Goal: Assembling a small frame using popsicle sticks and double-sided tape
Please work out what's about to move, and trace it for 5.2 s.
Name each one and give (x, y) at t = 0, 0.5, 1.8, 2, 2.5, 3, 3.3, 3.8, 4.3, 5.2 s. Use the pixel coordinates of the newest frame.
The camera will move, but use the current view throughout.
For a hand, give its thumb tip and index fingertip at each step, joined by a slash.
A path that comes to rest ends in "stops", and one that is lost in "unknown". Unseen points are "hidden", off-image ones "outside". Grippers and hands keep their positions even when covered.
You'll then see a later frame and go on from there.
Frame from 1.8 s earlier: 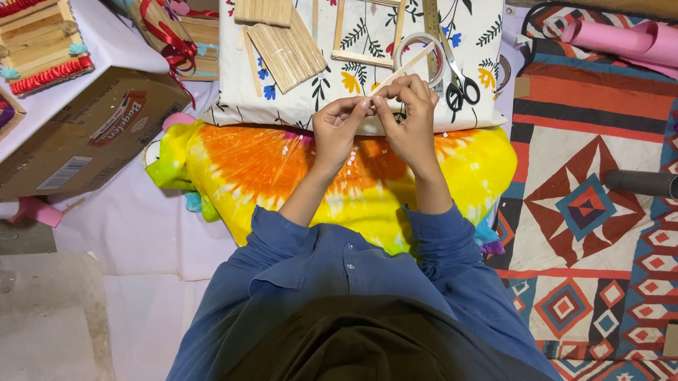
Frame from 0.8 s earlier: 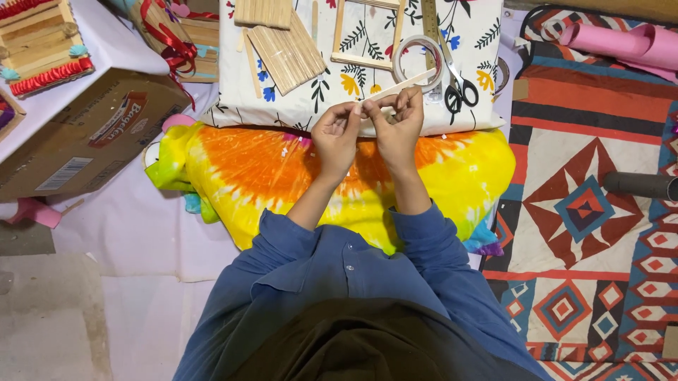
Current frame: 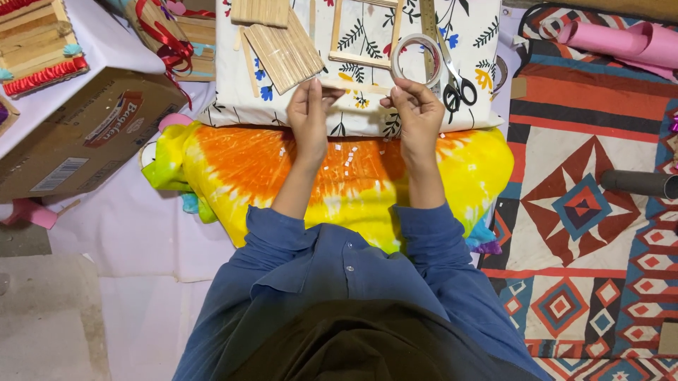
wooden popsicle stick: (355, 87) (337, 82) (343, 89) (343, 89) (343, 90) (344, 90) (342, 89) (343, 90) stops
left hand: (314, 80)/(325, 81) (360, 95)/(359, 100) (368, 101)/(367, 105) stops
right hand: (395, 90)/(399, 79) (367, 100)/(377, 88) (380, 103)/(377, 105) (380, 104)/(376, 104) (380, 104)/(377, 105) (383, 104)/(380, 107) (382, 107)/(375, 104) (385, 108)/(378, 106) (384, 108)/(378, 109) (384, 109)/(388, 109)

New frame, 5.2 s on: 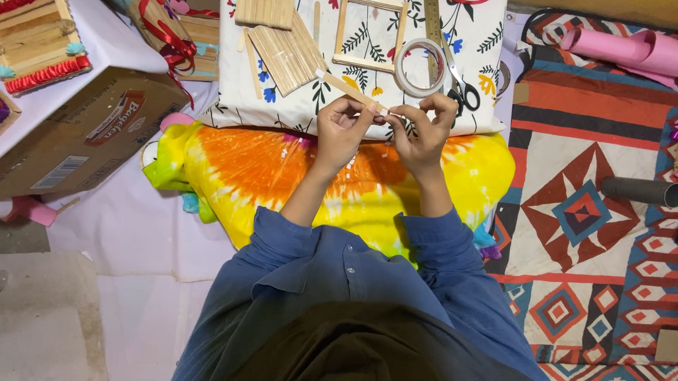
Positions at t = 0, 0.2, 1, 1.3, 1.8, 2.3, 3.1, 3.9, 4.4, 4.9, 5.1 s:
wooden popsicle stick: (352, 92) (355, 94) (359, 98) (360, 96) (347, 90) (392, 107) (349, 77) (347, 87) (345, 87) (346, 84) (351, 85)
left hand: (373, 106)/(372, 111) (377, 109)/(377, 113) (384, 113)/(383, 117) (383, 114)/(384, 117) (365, 104)/(366, 110) (376, 137)/(378, 136) (370, 99)/(369, 97) (367, 102)/(365, 104) (367, 102)/(365, 103) (368, 101)/(366, 102) (374, 102)/(372, 105)
right hand: (389, 110)/(393, 111) (390, 111)/(394, 112) (392, 109)/(396, 116) (390, 109)/(398, 117) (420, 98)/(424, 108) (401, 93)/(399, 83) (382, 104)/(379, 108) (384, 103)/(382, 103) (385, 106)/(380, 104) (380, 107)/(378, 104) (382, 104)/(381, 110)

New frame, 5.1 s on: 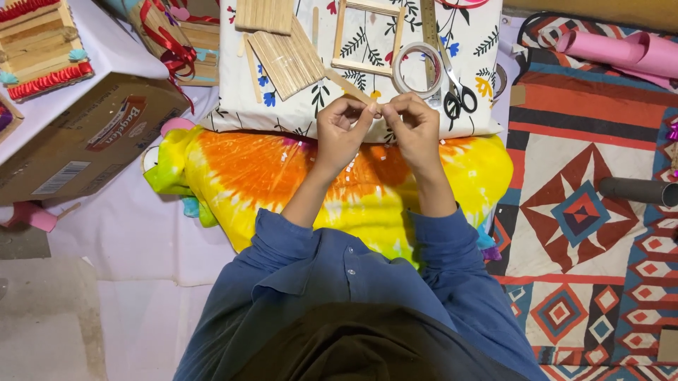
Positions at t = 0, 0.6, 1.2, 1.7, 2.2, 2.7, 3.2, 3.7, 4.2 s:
wooden popsicle stick: (352, 89) (349, 92) (347, 93) (347, 93) (348, 92) (367, 77) (379, 76) (377, 76) (371, 76)
right hand: (382, 107)/(381, 113) (389, 104)/(393, 100) (386, 108)/(382, 106) (390, 110)/(383, 108) (391, 111)/(384, 110) (385, 119)/(380, 116) (384, 121)/(382, 118) (385, 120)/(382, 121) (387, 118)/(386, 122)

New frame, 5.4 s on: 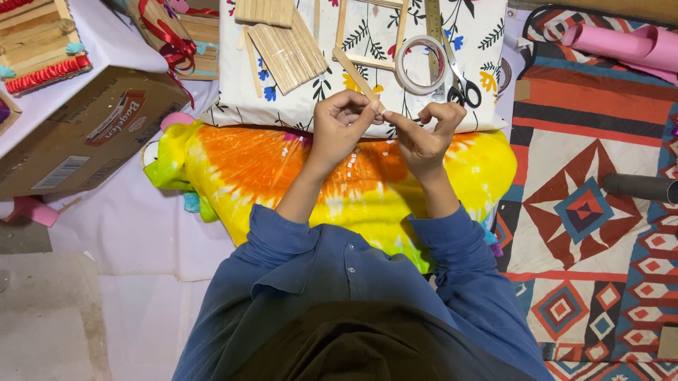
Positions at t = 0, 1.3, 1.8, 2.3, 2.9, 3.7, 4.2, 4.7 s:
wooden popsicle stick: (359, 81) (351, 88) (355, 92) (358, 89) (390, 95) (403, 62) (427, 15) outside
left hand: (379, 105)/(376, 107) (373, 106)/(371, 109) (376, 111)/(375, 113) (376, 106)/(375, 110) (388, 119)/(394, 118) (368, 60)/(374, 52) (366, 66)/(355, 37) (330, 21)/outside
right hand: (396, 111)/(387, 116) (396, 110)/(386, 116) (389, 112)/(393, 115) (385, 112)/(395, 119) (392, 112)/(386, 100) (406, 84)/(412, 86) (435, 39)/(435, 36) outside

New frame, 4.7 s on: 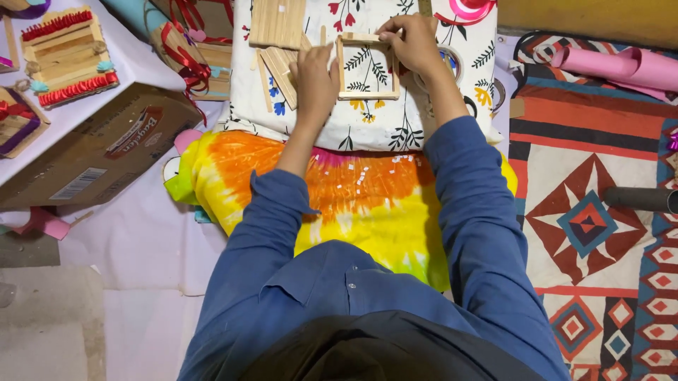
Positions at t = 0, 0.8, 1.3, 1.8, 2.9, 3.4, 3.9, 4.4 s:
wooden popsicle stick: (366, 37) (366, 43) (369, 43) (369, 44) (361, 40) (356, 38) (366, 52) (366, 52)
wooden popsicle stick: (264, 84) (264, 84) (264, 84) (264, 84) (264, 84) (264, 84) (264, 84) (259, 98)
left hand: (335, 61)/(332, 43) (342, 43)/(343, 43) (341, 42)/(343, 43) (343, 44)/(344, 47) (341, 43)/(341, 39) (338, 54)/(337, 34) (271, 100)/(265, 96) (253, 122)/(253, 120)
right hand: (383, 33)/(379, 34) (376, 43)/(377, 45) (398, 48)/(396, 42) (397, 47)/(395, 42) (387, 51)/(384, 35) (374, 60)/(379, 28) (402, 140)/(400, 138) (401, 157)/(397, 154)

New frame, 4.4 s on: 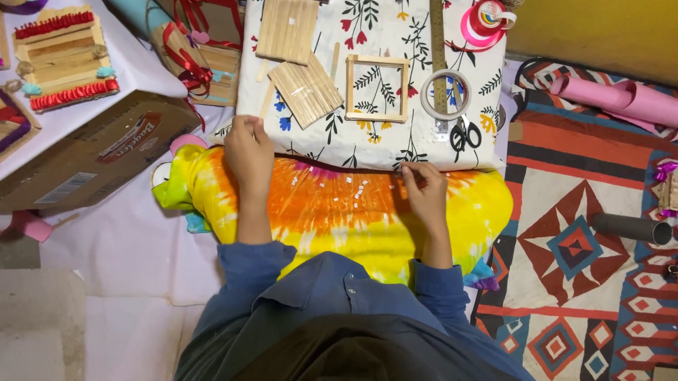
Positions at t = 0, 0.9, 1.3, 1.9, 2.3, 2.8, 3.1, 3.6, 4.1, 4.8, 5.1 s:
wooden popsicle stick: (266, 104) (344, 144) (348, 145) (338, 144) stops
white double-sided tape roll: (446, 94) (446, 94) (440, 101) (393, 156) (387, 158) (394, 159) (399, 146) (395, 135) stops
left hand: (257, 125)/(256, 123) (326, 139)/(320, 136) (339, 156)/(342, 148) (375, 165)/(378, 169) (355, 155)/(359, 164) (379, 172)/(371, 160) (380, 174)/(389, 164) (389, 171)/(390, 158) (391, 169)/(391, 152) (384, 160)/(372, 143) (385, 160)/(381, 137)
right hand: (403, 170)/(399, 166) (400, 133)/(401, 128) (438, 124)/(440, 120) (407, 161)/(400, 156) (405, 169)/(397, 162) (393, 170)/(384, 165) (393, 153)/(394, 141) (398, 149)/(403, 152) (399, 151)/(403, 152) (409, 144)/(418, 137) (461, 155)/(470, 153)

